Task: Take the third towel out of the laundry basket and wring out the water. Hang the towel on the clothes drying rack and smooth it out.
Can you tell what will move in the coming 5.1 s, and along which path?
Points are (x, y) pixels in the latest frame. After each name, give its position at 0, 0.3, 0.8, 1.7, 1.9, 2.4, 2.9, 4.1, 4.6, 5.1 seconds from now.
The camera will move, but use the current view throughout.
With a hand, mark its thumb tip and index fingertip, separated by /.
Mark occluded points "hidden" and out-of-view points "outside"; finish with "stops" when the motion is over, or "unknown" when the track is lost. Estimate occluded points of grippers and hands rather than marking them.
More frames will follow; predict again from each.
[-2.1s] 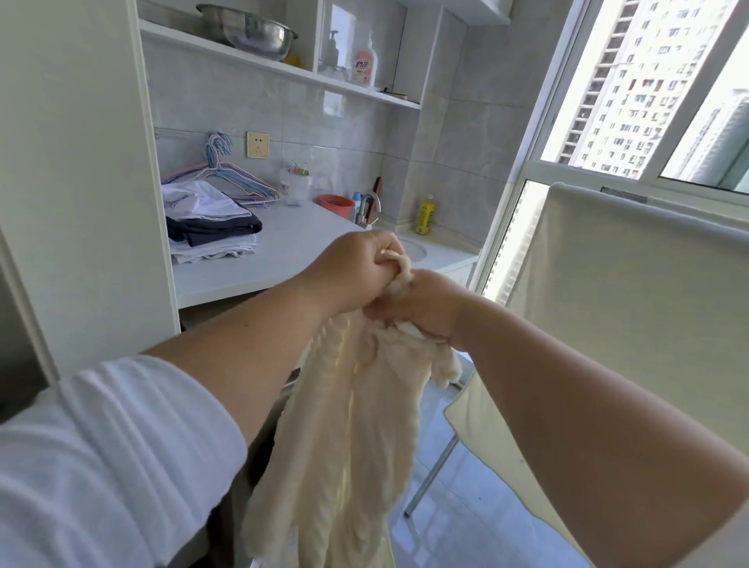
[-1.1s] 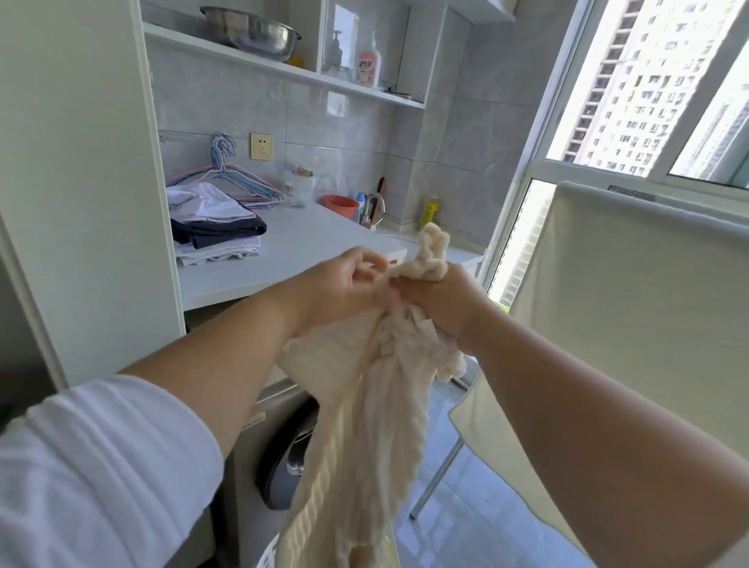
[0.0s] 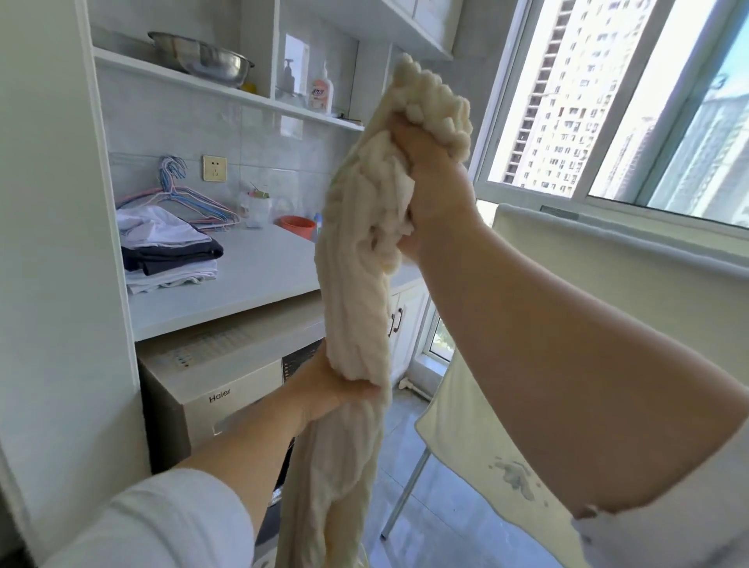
cream ribbed towel: (357, 322) (395, 309) (358, 406) (639, 410) outside outside outside outside outside outside
left hand: (387, 392)/(363, 341) (417, 408)/(401, 377) (355, 319)/(358, 317) (681, 409)/(657, 363) outside outside outside outside outside outside
right hand: (385, 128)/(388, 144) (456, 89)/(440, 112) (417, 332)/(418, 325) outside outside unknown

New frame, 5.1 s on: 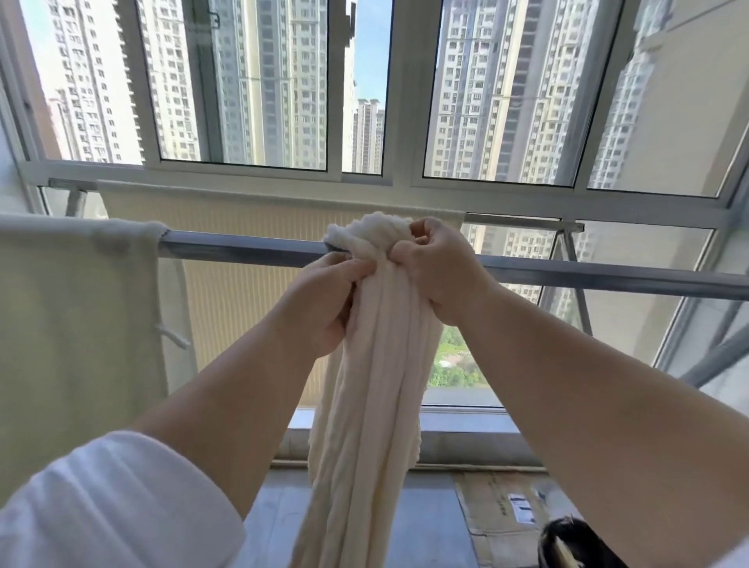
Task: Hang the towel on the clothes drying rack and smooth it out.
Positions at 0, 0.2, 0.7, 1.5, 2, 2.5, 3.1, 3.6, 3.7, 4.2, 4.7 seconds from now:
cream ribbed towel: (374, 381) (398, 368) (492, 349) (496, 369) (421, 375) (334, 359) (342, 384) (432, 402) (461, 413) (500, 400) (565, 410)
left hand: (378, 265)/(385, 258) (384, 214)/(394, 209) (493, 210)/(486, 202) (366, 179)/(353, 161) (256, 173)/(250, 151) (179, 200)/(189, 219) (183, 231)/(184, 218) (444, 259)/(451, 259) (500, 277)/(502, 279) (584, 344)/(532, 298) (585, 271)/(595, 255)
right hand: (389, 246)/(391, 236) (423, 208)/(419, 204) (520, 192)/(512, 190) (532, 224)/(535, 208) (416, 248)/(414, 256) (326, 196)/(329, 207) (267, 247)/(271, 233) (473, 240)/(455, 245) (530, 249)/(515, 251) (583, 343)/(557, 325) (556, 315)/(556, 287)

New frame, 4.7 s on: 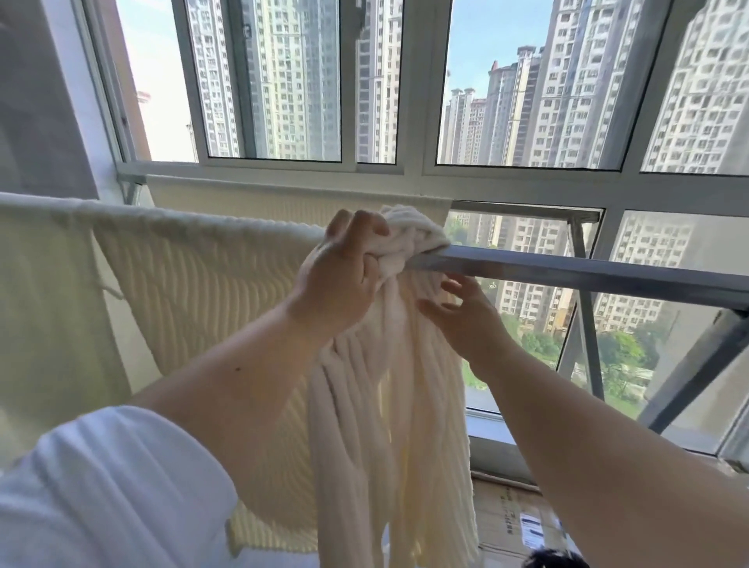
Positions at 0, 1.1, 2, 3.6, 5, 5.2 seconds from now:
cream ribbed towel: (316, 381) (401, 346) (359, 367) (463, 364) (597, 399) (543, 404)
left hand: (371, 245)/(389, 229) (357, 213)/(363, 211) (362, 253)/(343, 252) (535, 269)/(508, 258) (668, 247)/(647, 262) (660, 244)/(627, 255)
right hand: (417, 299)/(442, 272) (473, 223)/(453, 224) (389, 275)/(366, 272) (534, 252)/(498, 247) unknown

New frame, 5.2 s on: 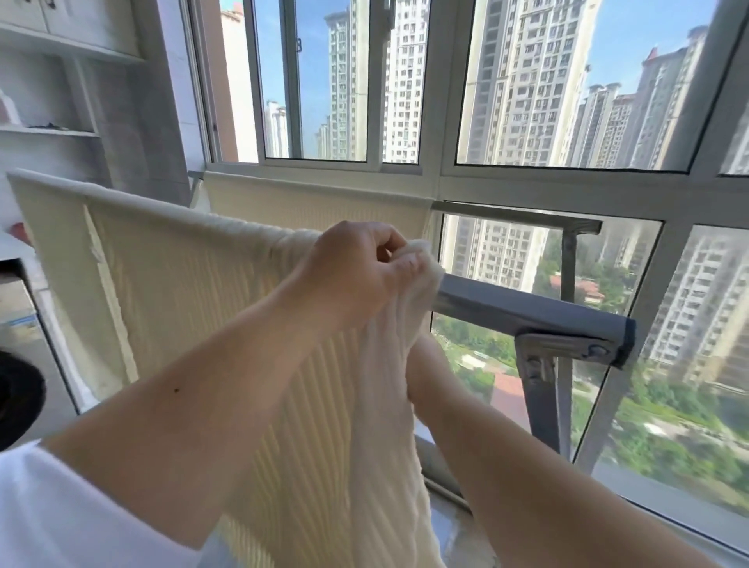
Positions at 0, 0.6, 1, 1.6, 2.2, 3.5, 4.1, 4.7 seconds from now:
cream ribbed towel: (304, 404) (318, 398) (336, 406) (413, 415) (496, 490) (234, 392) (133, 324) (191, 293)
left hand: (420, 241)/(410, 255) (424, 240)/(418, 257) (466, 197)/(463, 216) (621, 210)/(589, 239) outside/(741, 338) (235, 267)/(243, 276) (19, 242)/(30, 245) (98, 201)/(93, 213)
right hand: (391, 322)/(384, 329) (381, 354)/(387, 373) (500, 211)/(479, 188) (599, 238)/(557, 225) outside/(722, 265) (177, 230)/(173, 234) (82, 192)/(100, 191) (152, 200)/(168, 211)

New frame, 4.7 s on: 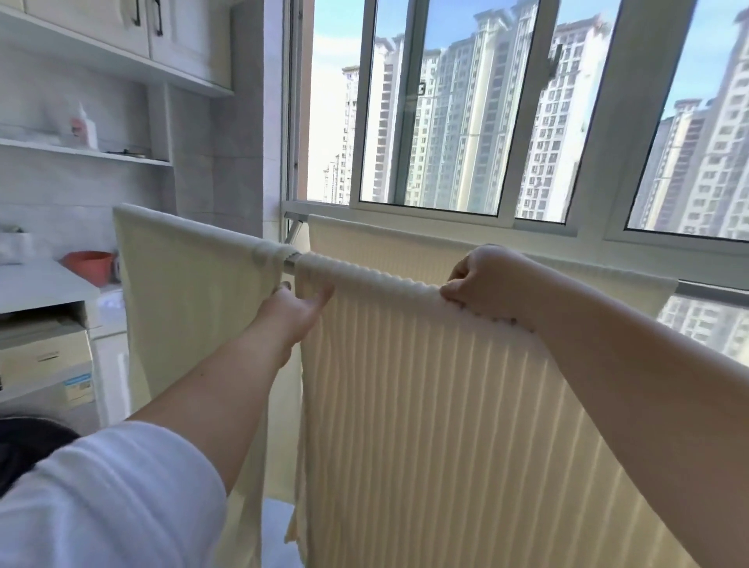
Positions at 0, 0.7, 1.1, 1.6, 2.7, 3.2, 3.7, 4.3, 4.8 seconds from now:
cream ribbed towel: (468, 427) (403, 411) (416, 424) (515, 509) outside outside outside (494, 507) (401, 445)
left hand: (335, 277)/(293, 284) (313, 234)/(304, 242) (305, 242)/(307, 240) (503, 310)/(514, 279) outside outside outside/(717, 348) (347, 285)/(333, 257) (278, 259)/(272, 257)
right hand: (444, 288)/(449, 302) (393, 254)/(404, 267) (389, 252)/(396, 264) (587, 311)/(582, 302) outside outside outside (450, 331)/(464, 293) (353, 290)/(374, 269)

